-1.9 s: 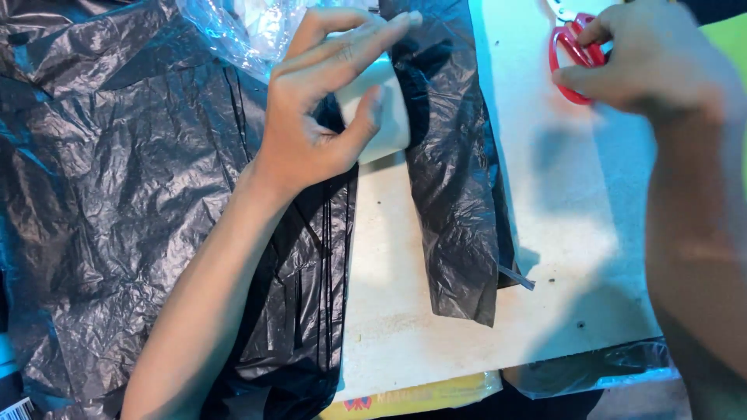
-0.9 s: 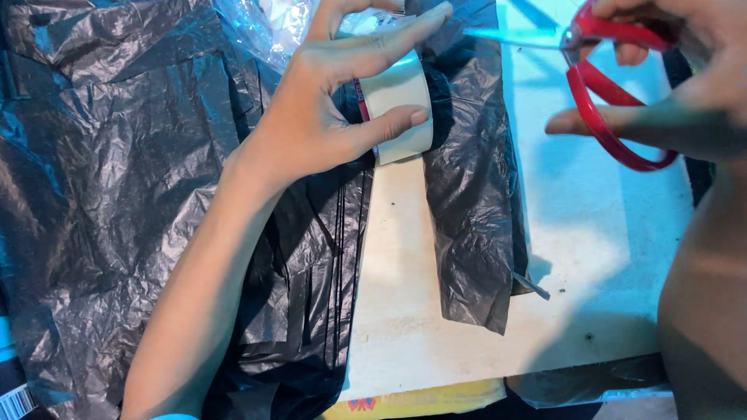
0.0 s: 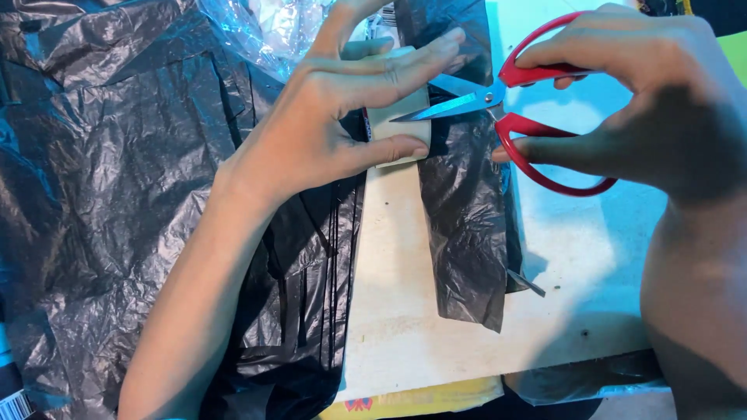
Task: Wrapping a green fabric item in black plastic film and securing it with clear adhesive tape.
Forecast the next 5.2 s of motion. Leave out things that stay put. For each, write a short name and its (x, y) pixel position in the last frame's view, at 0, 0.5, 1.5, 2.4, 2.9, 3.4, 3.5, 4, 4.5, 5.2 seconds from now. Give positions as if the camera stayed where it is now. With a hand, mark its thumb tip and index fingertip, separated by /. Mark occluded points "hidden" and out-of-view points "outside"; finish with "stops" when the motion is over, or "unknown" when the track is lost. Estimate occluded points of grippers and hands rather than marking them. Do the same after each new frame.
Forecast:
red-handled scissors: (523, 100) (495, 102) (634, 42) (625, 62) stops
roll of clear tape: (396, 107) (399, 109) (373, 76) (403, 67) (510, 48) (617, 29) (639, 25) stops
black plastic wrapping sheet: (465, 163) (465, 163) (465, 163) (465, 163) (465, 163) (457, 156) (456, 158) (454, 155) (441, 137) (459, 163)
folded green fabric: hidden hidden hidden hidden (450, 177) (450, 177) (450, 177) (434, 174) (445, 221) (445, 188)
left hand: (432, 147)/(452, 55) (434, 153)/(459, 69) (391, 53)/(382, 12) (412, 89)/outside (444, 113)/outside (389, 98)/outside (390, 96)/outside (396, 95)/outside (453, 236)/(508, 102) (481, 249)/(482, 61)
right hand: (509, 161)/(524, 66) (485, 141)/(497, 65) (627, 60)/(654, 10) (420, 131)/(447, 76) unknown

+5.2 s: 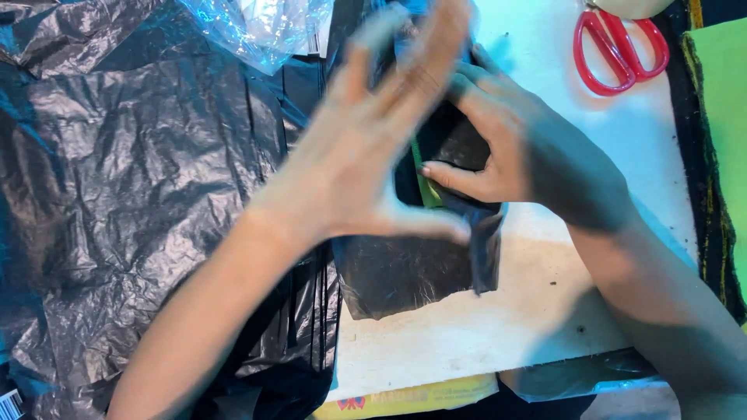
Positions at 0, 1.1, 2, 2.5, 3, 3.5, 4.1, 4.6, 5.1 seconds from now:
black plastic wrapping sheet: (441, 149) (432, 151) (443, 154) (440, 157) (443, 165) (445, 158) (449, 151) (461, 153) (470, 146)
folded green fabric: (425, 177) (429, 163) hidden hidden hidden hidden hidden hidden hidden
strip of clear tape: hidden hidden hidden hidden hidden hidden (388, 39) (410, 42) (396, 53)
left hand: (468, 238)/(461, 37) (388, 118)/outside (404, 78)/outside (400, 75)/outside (402, 75)/outside (404, 73)/outside (444, 130)/outside (476, 158)/(424, 19) (458, 109)/(422, 22)
right hand: (426, 172)/(425, 85) (430, 136)/(428, 114) (425, 207)/(431, 120) (427, 230)/(427, 137) (452, 271)/(426, 149) (438, 187)/(425, 134) (481, 158)/(462, 137) (440, 130)/(468, 66) (462, 98)/(494, 115)

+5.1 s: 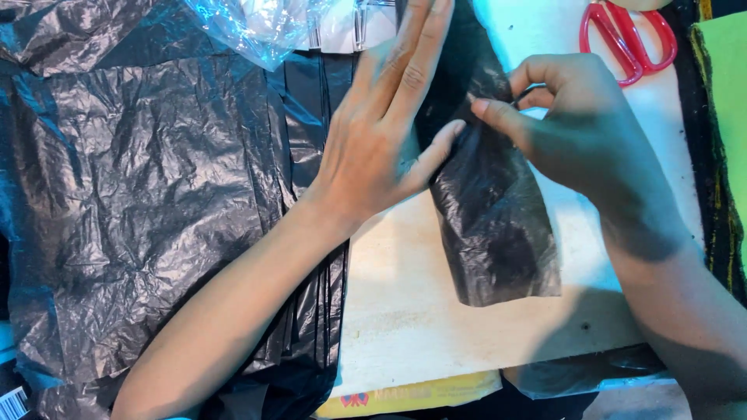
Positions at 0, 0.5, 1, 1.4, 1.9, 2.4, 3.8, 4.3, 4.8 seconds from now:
black plastic wrapping sheet: (481, 152) (477, 137) (447, 118) (438, 86) (433, 91) (459, 108) (480, 180) (439, 102) (424, 96)
strip of clear tape: (409, 58) (367, 48) hidden hidden hidden hidden hidden hidden hidden
left hand: (470, 115)/(436, 28) (456, 105)/outside (428, 81)/outside (425, 94)/outside (419, 93)/outside (455, 118)/outside (488, 179)/(430, 2) (438, 106)/outside (428, 98)/outside
right hand: (474, 103)/(506, 121) (482, 78)/(501, 90) (487, 61)/(499, 73) (476, 69)/(484, 75) (481, 67)/(482, 88) (522, 56)/(543, 69) outside (474, 90)/(473, 99) (469, 89)/(470, 78)

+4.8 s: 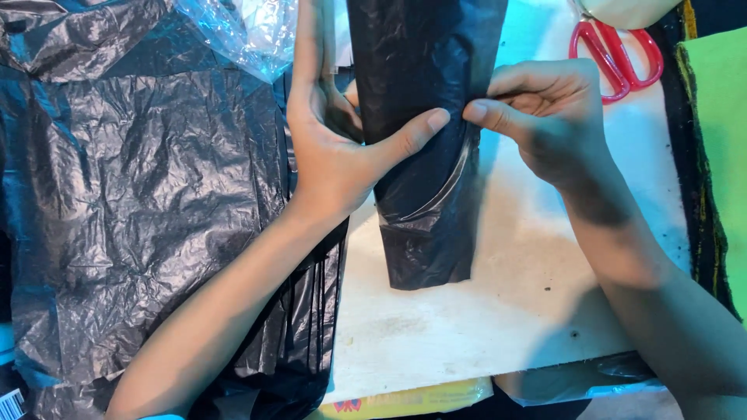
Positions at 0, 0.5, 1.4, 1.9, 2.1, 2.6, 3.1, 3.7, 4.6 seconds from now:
black plastic wrapping sheet: (426, 117) (415, 112) (395, 100) (373, 90) (375, 96) (389, 96) (438, 87) (418, 98) (434, 128)
left hand: (431, 120)/outside (410, 102)/outside (381, 87)/outside (392, 83)/outside (407, 98)/outside (409, 103)/outside (420, 104)/(259, 1) (390, 96)/(279, 3) (406, 104)/(309, 9)
right hand: (468, 112)/(469, 101) (458, 152)/(463, 133) (460, 89)/(449, 88) (422, 127)/(429, 85) (422, 125)/(434, 83) (412, 139)/(419, 90) (441, 108)/(474, 86) (428, 114)/(429, 92) (417, 97)/(436, 54)

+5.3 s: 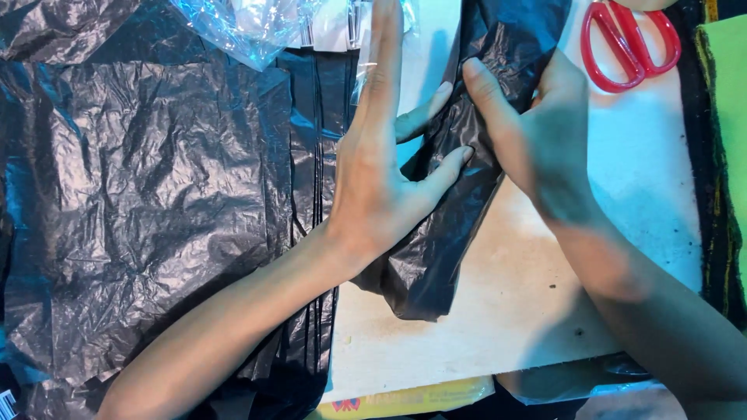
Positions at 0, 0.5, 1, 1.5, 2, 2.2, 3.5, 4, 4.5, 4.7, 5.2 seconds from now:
black plastic wrapping sheet: (469, 152) (462, 160) (468, 165) (494, 187) (494, 189) (498, 188) (503, 185) (495, 188) stops
strip of clear tape: (376, 64) (413, 88) (392, 66) (451, 94) (484, 123) (492, 136) (698, 100) hidden hidden hidden hidden
left hand: (469, 151)/(385, 28) (470, 160)/(433, 45) (443, 130)/(409, 22) (455, 141)/(497, 105) (497, 201)/(517, 142) (495, 205)/(529, 154) (493, 208)/(493, 211) (481, 241)/(492, 237) (440, 188)/(468, 178) (443, 212)/(443, 202) (479, 176)/(484, 141)
right hand: (468, 67)/(486, 43) (466, 89)/(461, 72) (459, 117)/(451, 91) (513, 137)/(502, 133) (526, 129)/(516, 133) (561, 125)/(511, 100) (679, 85)/(702, 117) (496, 142)/(549, 57) (500, 148)/(594, 46) (500, 145)/(608, 28) (502, 153)/(565, 89)

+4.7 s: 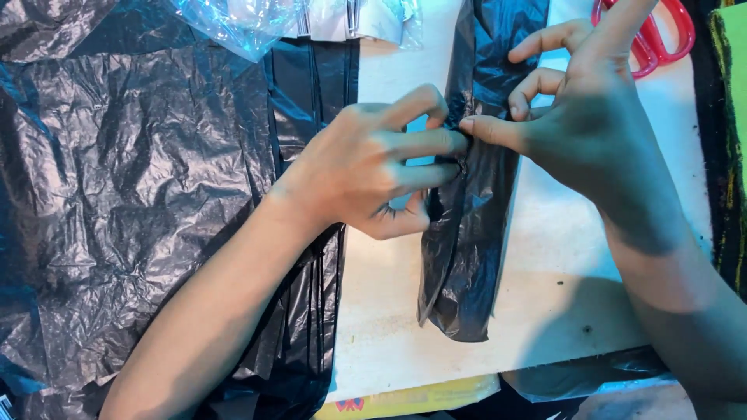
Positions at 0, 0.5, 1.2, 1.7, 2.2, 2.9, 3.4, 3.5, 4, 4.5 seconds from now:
strip of clear tape: hidden hidden (495, 91) (490, 111) (487, 119) (485, 113) hidden hidden hidden hidden
left hand: (424, 185)/(424, 175) (455, 147)/(458, 111) (476, 160)/(451, 74) (471, 159)/(476, 99) (470, 160)/(478, 103) (469, 161)/(473, 109) (476, 155)/(457, 91) (467, 146)/(447, 104) (455, 142)/(435, 119) (447, 148)/(419, 114)
right hand: (474, 117)/outside (477, 125)/(531, 55) (506, 74)/(516, 70) (494, 100)/(503, 96) (490, 109)/(499, 108) (494, 115)/(566, 13) (476, 120)/(563, 14) (470, 123)/(557, 24) (456, 123)/(552, 14) (453, 123)/(550, 16)

